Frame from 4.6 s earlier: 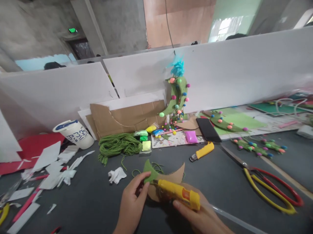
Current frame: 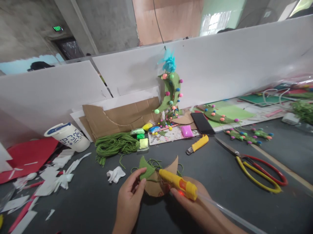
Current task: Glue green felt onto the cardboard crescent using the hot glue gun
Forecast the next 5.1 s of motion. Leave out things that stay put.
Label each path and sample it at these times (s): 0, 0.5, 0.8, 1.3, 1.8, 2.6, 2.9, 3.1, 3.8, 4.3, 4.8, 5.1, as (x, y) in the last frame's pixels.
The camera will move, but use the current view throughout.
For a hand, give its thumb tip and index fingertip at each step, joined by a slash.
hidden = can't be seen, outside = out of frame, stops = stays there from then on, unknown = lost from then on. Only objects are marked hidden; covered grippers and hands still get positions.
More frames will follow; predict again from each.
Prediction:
cardboard crescent with green-wrapped tip: (156, 183) (137, 168) (147, 173) (157, 189) (157, 205) (165, 215) (165, 214) (160, 211) (162, 214) (162, 215) (162, 211) (161, 209)
yellow hot glue gun: (179, 184) (165, 208) (165, 203) (194, 227) stops
left hand: (146, 178)/(146, 171) (125, 171)/(121, 163) (131, 175)/(128, 167) (144, 189)/(146, 179) (136, 191)/(139, 184) (146, 201)/(154, 193) (146, 198)/(153, 192) (147, 199)/(156, 192) (149, 206)/(157, 194) (150, 206)/(158, 194) (155, 199)/(158, 185) (156, 191)/(157, 182)
right hand: (173, 187)/(170, 187) (172, 229)/(164, 223) (168, 214)/(182, 223) (172, 194)/(172, 200) (185, 165)/(189, 171) (177, 185)/(177, 191) (198, 162)/(189, 155) (174, 202)/(163, 186) (176, 204)/(171, 205) (177, 205)/(171, 212) (175, 204)/(174, 211) (174, 204)/(172, 212)

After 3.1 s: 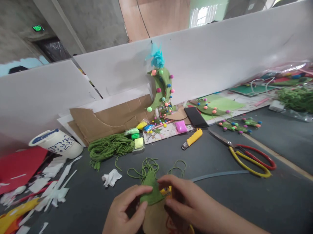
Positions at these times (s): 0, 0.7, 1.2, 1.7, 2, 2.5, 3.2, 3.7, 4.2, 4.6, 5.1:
left hand: (143, 200)/(152, 192) (145, 207)/(153, 194) (146, 208)/(154, 194) (150, 199)/(154, 185) (152, 191)/(153, 181) (156, 191)/(155, 180) (157, 196)/(155, 180) (155, 193)/(155, 180) (149, 187)/(155, 181) (157, 193)/(154, 178) (157, 193)/(152, 175)
right hand: (171, 200)/(158, 185) (172, 202)/(168, 204) (173, 203)/(168, 210) (172, 201)/(171, 209) (171, 201)/(169, 210) (170, 202)/(170, 209) (171, 201)/(169, 208) (172, 201)/(170, 208) (172, 204)/(169, 212) (171, 202)/(168, 208) (169, 200)/(169, 207)

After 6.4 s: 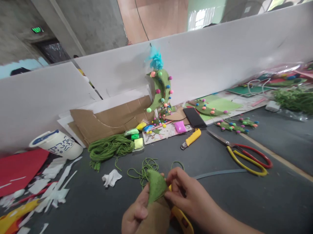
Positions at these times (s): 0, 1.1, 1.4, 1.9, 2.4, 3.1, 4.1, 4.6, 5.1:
cardboard crescent with green-wrapped tip: (157, 209) (169, 213) (167, 210) (155, 206) (132, 186) (142, 196) (146, 202) stops
yellow hot glue gun: (180, 218) (180, 218) (180, 218) (180, 218) (167, 216) (166, 182) (161, 194) (164, 191) (164, 191)
loose green yarn strand: (147, 167) (149, 172) (148, 167) (150, 166) (145, 175) stops
left hand: (145, 215)/(159, 179) (153, 222)/(161, 199) (157, 198)/(153, 175) (147, 190)/(148, 183) (128, 175)/(128, 170) (136, 182)/(137, 175) (142, 184)/(143, 176) stops
right hand: (169, 195)/(168, 187) (180, 201)/(183, 195) (175, 198)/(179, 193) (176, 199)/(169, 186) (169, 210)/(183, 210) (174, 194)/(171, 188) (171, 192)/(168, 192) (169, 192)/(167, 189) (169, 191)/(168, 189)

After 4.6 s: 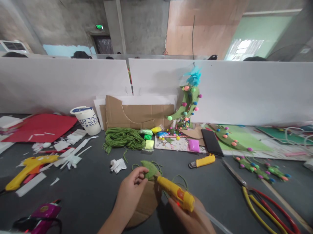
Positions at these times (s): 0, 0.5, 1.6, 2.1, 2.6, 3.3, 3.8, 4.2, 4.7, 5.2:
cardboard crescent with green-wrapped tip: (146, 198) (146, 198) (146, 192) (129, 176) (122, 173) (143, 185) (156, 201) (156, 206) (156, 207) (160, 210)
yellow hot glue gun: (176, 193) (176, 193) (186, 181) (167, 209) (204, 173) (181, 229) stops
loose green yarn strand: (159, 169) (159, 169) (159, 169) (159, 169) (159, 169) (163, 171) (167, 169) stops
left hand: (146, 180)/(148, 174) (146, 180)/(148, 174) (144, 177)/(146, 171) (125, 164)/(126, 159) (119, 163)/(118, 156) (138, 174)/(137, 168) (149, 188)/(151, 182) (150, 192)/(154, 186) (150, 193)/(154, 186) (152, 196)/(157, 189)
right hand: (169, 200)/(167, 197) (169, 199)/(167, 197) (178, 185)/(175, 192) (171, 227)/(165, 224) (194, 173)/(190, 181) (172, 198)/(169, 193) (185, 190)/(178, 176) (173, 200)/(171, 202) (176, 206)/(171, 209) (176, 198)/(172, 200)

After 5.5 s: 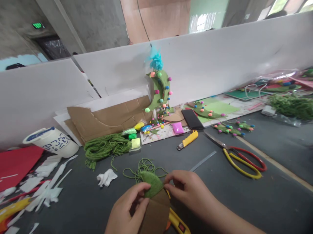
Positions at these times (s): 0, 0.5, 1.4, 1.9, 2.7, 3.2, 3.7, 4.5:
cardboard crescent with green-wrapped tip: (156, 208) (158, 207) (154, 211) (148, 212) (153, 210) (154, 212) (153, 214) (152, 216)
loose green yarn strand: (146, 166) (146, 167) (146, 167) (147, 168) (145, 168) (143, 169) (144, 174) (139, 175)
left hand: (145, 200)/(149, 190) (146, 200)/(150, 191) (151, 196)/(146, 193) (151, 198)/(144, 195) (148, 195)/(146, 191) (149, 197)/(148, 188) unknown
right hand: (168, 187)/(164, 189) (169, 186)/(162, 192) (164, 193)/(162, 197) (164, 198)/(161, 203) (163, 192)/(163, 195) (162, 191)/(162, 194) (156, 218)/(152, 228) (162, 205)/(164, 210)

